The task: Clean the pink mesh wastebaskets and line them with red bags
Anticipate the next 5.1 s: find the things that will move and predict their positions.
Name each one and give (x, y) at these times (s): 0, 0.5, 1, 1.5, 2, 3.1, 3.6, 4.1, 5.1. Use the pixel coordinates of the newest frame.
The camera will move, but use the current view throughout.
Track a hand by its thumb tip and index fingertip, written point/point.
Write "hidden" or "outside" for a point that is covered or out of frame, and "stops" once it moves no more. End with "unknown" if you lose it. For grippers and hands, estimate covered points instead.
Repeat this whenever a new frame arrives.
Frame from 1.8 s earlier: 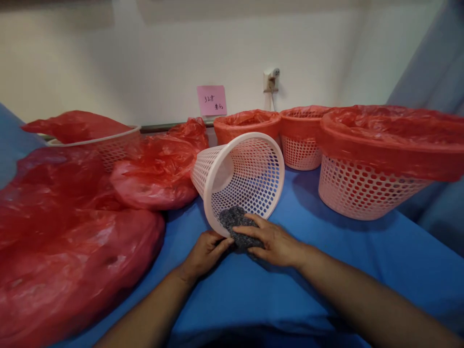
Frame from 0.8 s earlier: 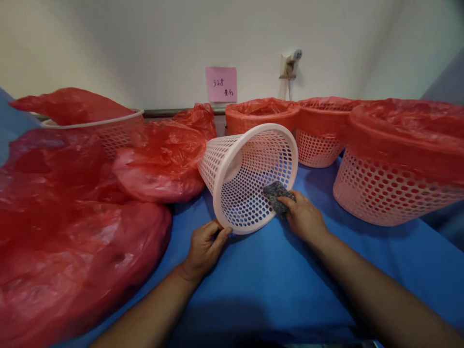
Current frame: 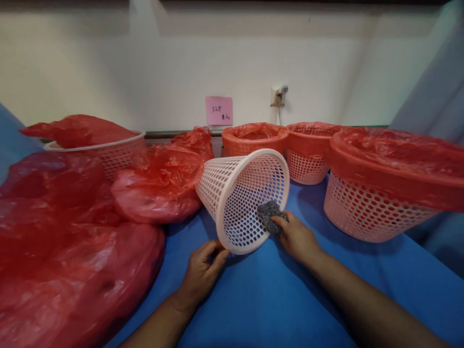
dark gray cleaning cloth: (270, 217) (266, 218) (268, 220) (255, 241) (256, 237) (260, 230) (272, 221) (287, 197) (289, 187)
left hand: (229, 251)/(231, 254) (231, 252)/(233, 257) (233, 251)/(235, 260) (238, 255)/(242, 261) (244, 259)/(248, 262) (243, 257)/(248, 253) (235, 252)/(240, 250) (232, 252)/(236, 253) (227, 253)/(229, 265)
right hand: (283, 236)/(268, 221) (278, 235)/(265, 229) (286, 237)/(266, 225) (282, 253)/(257, 242) (279, 252)/(256, 241) (283, 246)/(261, 241) (294, 234)/(273, 225) (300, 216)/(284, 205) (297, 200)/(288, 186)

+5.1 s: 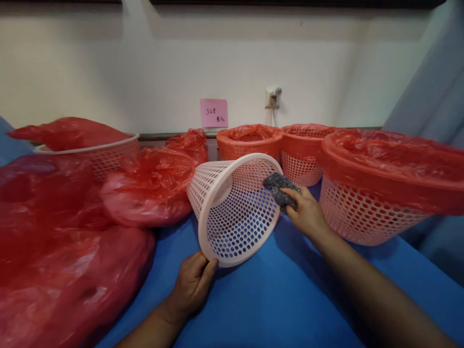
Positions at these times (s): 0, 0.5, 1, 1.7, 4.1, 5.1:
pale pink mesh wastebasket: (235, 207) (235, 209) (234, 196) (229, 209) (233, 208) (231, 211)
dark gray cleaning cloth: (281, 189) (237, 257) (169, 246) (271, 249) (264, 271) (190, 264)
left hand: (216, 258)/(217, 271) (214, 265)/(221, 270) (215, 260)/(217, 269) (218, 263)/(218, 276) (227, 274)/(228, 274) unknown
right hand: (290, 203)/(281, 188) (257, 279)/(235, 260) (193, 277)/(179, 268) (274, 255)/(266, 238) (287, 270)/(266, 267) (216, 293)/(191, 285)

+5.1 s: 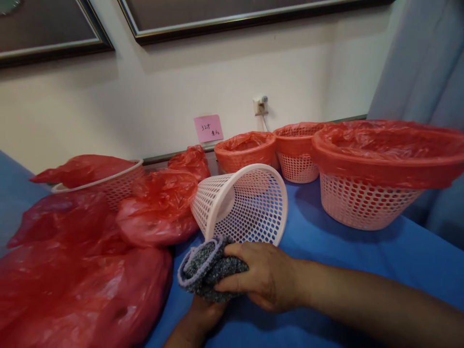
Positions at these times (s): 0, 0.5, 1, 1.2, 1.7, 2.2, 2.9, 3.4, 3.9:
pale pink mesh wastebasket: (239, 217) (238, 219) (236, 221) (238, 218) (239, 228) (239, 207) (219, 213) (241, 188) (269, 157)
dark gray cleaning cloth: (210, 271) (284, 207) (251, 207) (286, 193) (215, 199) (218, 276) (294, 256) (287, 243) (298, 248)
pink mesh wastebasket with red liner: (373, 174) (373, 174) (373, 174) (373, 174) (373, 174) (373, 174) (373, 174) (373, 174) (381, 167)
right hand: (237, 294)/(213, 289) (292, 221)/(282, 206) (252, 209)/(244, 184) (286, 189)/(285, 181) (245, 205)/(222, 190) (259, 296)/(229, 291) (296, 258)/(278, 246) (292, 263)/(282, 229) (417, 163)/(411, 164)

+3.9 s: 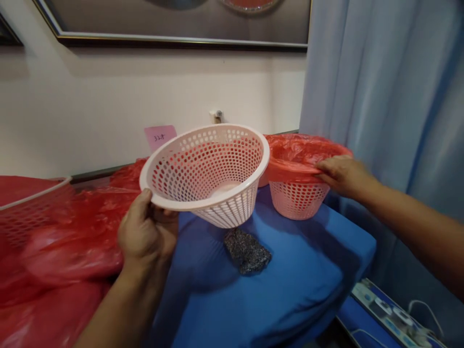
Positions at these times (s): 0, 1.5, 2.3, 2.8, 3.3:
pale pink mesh wastebasket: (209, 176) (252, 183) (258, 178) (259, 181) (262, 185)
pink mesh wastebasket with red liner: (303, 175) (341, 190) (358, 188) (354, 190) (348, 195)
left hand: (154, 188)/(156, 194) (218, 168)/(217, 178) (227, 164)/(227, 171) (225, 168)/(227, 182) (233, 257)/(232, 249)
right hand: (317, 172)/(316, 173) (387, 184)/(373, 179) (424, 195)/(409, 192) (402, 200)/(392, 176) unknown

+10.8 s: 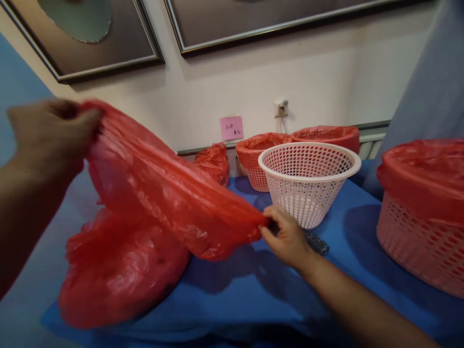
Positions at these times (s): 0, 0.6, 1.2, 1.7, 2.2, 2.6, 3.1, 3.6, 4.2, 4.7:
pale pink mesh wastebasket: (307, 184) (307, 184) (307, 184) (307, 184) (307, 184) (307, 184) (299, 184) (291, 185) (286, 186) (286, 185)
red plastic bag: (170, 189) (308, 92) (324, 143) (306, 155) (304, 162) (308, 162) (312, 162) (303, 167) (302, 164) (304, 163)
right hand: (265, 225)/(264, 226) (338, 159)/(342, 148) (337, 148)/(327, 112) (343, 175)/(337, 176) (337, 192)/(334, 183) (307, 182)/(299, 164) (343, 177)/(334, 174) (347, 179)/(338, 164) (294, 194)/(294, 184) (296, 196)/(291, 184)

